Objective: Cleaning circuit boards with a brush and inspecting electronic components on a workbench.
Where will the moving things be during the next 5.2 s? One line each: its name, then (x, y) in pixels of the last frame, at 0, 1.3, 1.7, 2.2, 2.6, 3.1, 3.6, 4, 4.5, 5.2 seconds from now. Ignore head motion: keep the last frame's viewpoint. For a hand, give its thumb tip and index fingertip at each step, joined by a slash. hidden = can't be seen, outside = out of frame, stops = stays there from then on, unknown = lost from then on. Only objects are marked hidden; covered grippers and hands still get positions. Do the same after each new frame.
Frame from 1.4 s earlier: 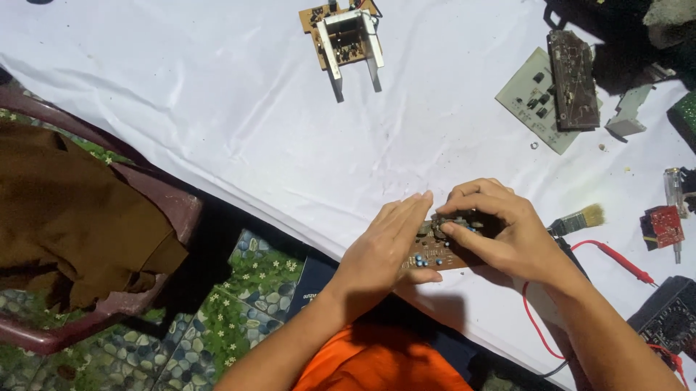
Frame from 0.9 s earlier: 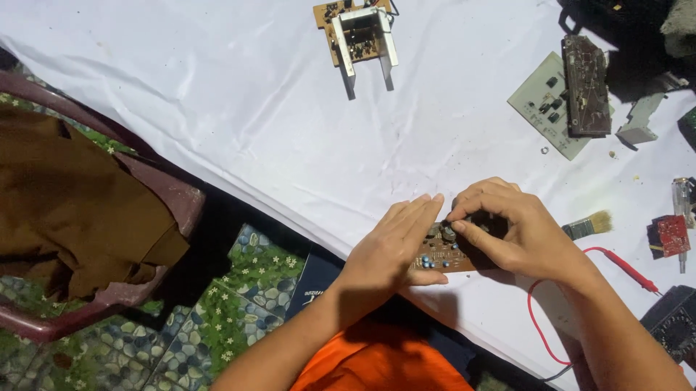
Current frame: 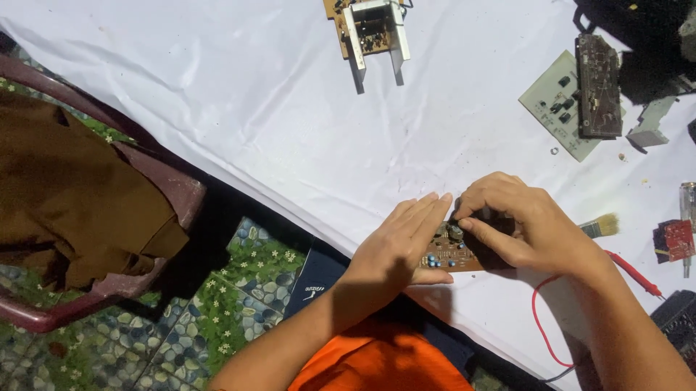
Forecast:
left hand: (449, 284)/(450, 201) (450, 285)/(449, 201) (449, 286)/(449, 201) (450, 287)/(448, 200) (449, 286)/(449, 202) (450, 284)/(449, 201) (451, 279)/(473, 223) (453, 280)/(472, 217) (454, 279)/(468, 219) (459, 283)/(458, 206)
right hand: (462, 223)/(460, 220) (465, 222)/(462, 223) (463, 224)/(461, 220) (459, 231)/(459, 227) (460, 232)/(464, 231) (460, 231)/(465, 230) (467, 229)/(475, 230) (471, 253)/(459, 226) (485, 250)/(482, 226) (468, 232)/(462, 224)

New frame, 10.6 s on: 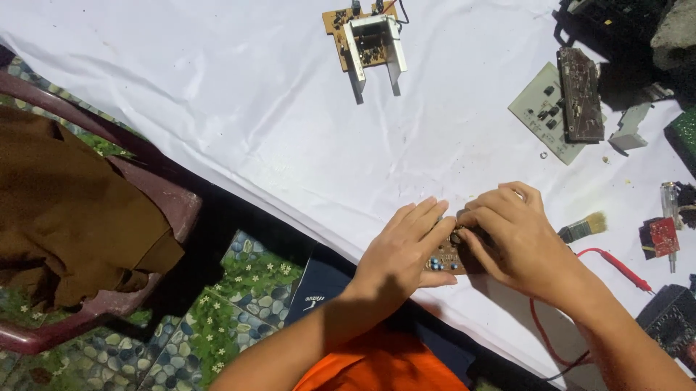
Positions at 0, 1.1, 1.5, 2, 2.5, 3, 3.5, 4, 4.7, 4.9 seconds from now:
left hand: (453, 280)/(453, 220) (454, 281)/(454, 220) (454, 277)/(454, 219) (453, 281)/(455, 219) (452, 280)/(455, 218) (452, 281)/(455, 217) (452, 281)/(454, 198) (452, 278)/(455, 210) stops
right hand: (464, 231)/(458, 225) (469, 234)/(463, 224) (468, 231)/(463, 222) (468, 233)/(460, 227) (471, 230)/(470, 223) (479, 221)/(472, 215) (473, 224)/(464, 218) stops

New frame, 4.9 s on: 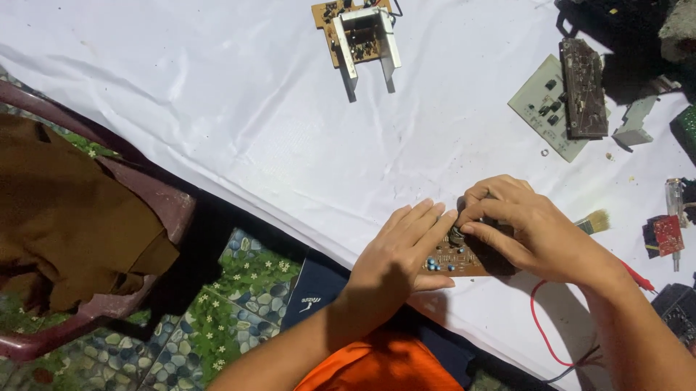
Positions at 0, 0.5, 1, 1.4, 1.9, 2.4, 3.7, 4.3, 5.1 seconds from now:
left hand: (448, 285)/(452, 214) (448, 289)/(448, 211) (448, 286)/(450, 212) (451, 288)/(449, 212) (450, 288)/(452, 212) (463, 286)/(454, 212) (466, 286)/(453, 210) (465, 279)/(451, 213) (462, 284)/(449, 214)

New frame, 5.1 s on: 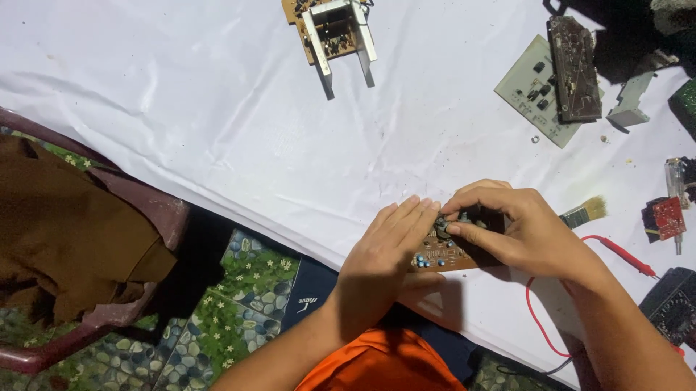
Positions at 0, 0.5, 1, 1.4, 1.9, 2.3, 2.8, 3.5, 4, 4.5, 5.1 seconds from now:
left hand: (450, 283)/(432, 213) (448, 276)/(432, 211) (442, 266)/(429, 211) (437, 255)/(429, 210) (440, 277)/(430, 208) (441, 273)/(429, 211) (439, 255)/(429, 212) (445, 280)/(437, 211) (443, 279)/(434, 211) (444, 278)/(436, 213) (448, 274)/(414, 205)
right hand: (452, 228)/(442, 214) (452, 232)/(440, 215) (450, 231)/(439, 220) (450, 230)/(439, 218) (453, 229)/(440, 212) (452, 228)/(440, 215) (453, 228)/(441, 215) (452, 230)/(448, 220) (455, 233)/(448, 225) (452, 233)/(453, 229) (445, 234)/(427, 219)

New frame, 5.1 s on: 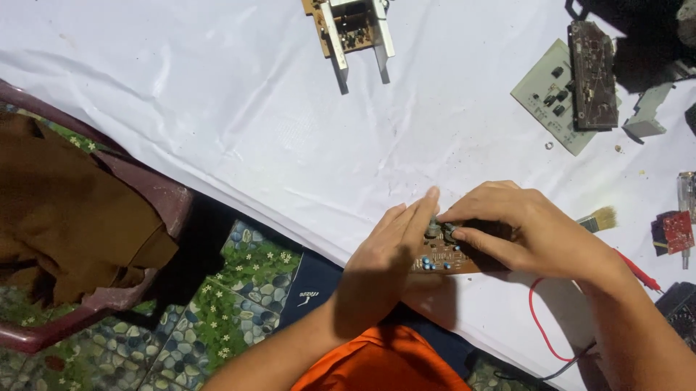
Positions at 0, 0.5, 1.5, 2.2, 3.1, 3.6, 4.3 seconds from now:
left hand: (455, 276)/(427, 206) (454, 260)/(424, 204) (435, 241)/(423, 199) (460, 286)/(423, 197) (417, 240)/(444, 213) (454, 286)/(443, 212) (446, 285)/(441, 214)
right hand: (455, 236)/(438, 220) (456, 232)/(447, 223) (460, 224)/(451, 217) (460, 226)/(455, 225) (463, 228)/(449, 219) (467, 232)/(446, 217) (469, 234)/(456, 222)

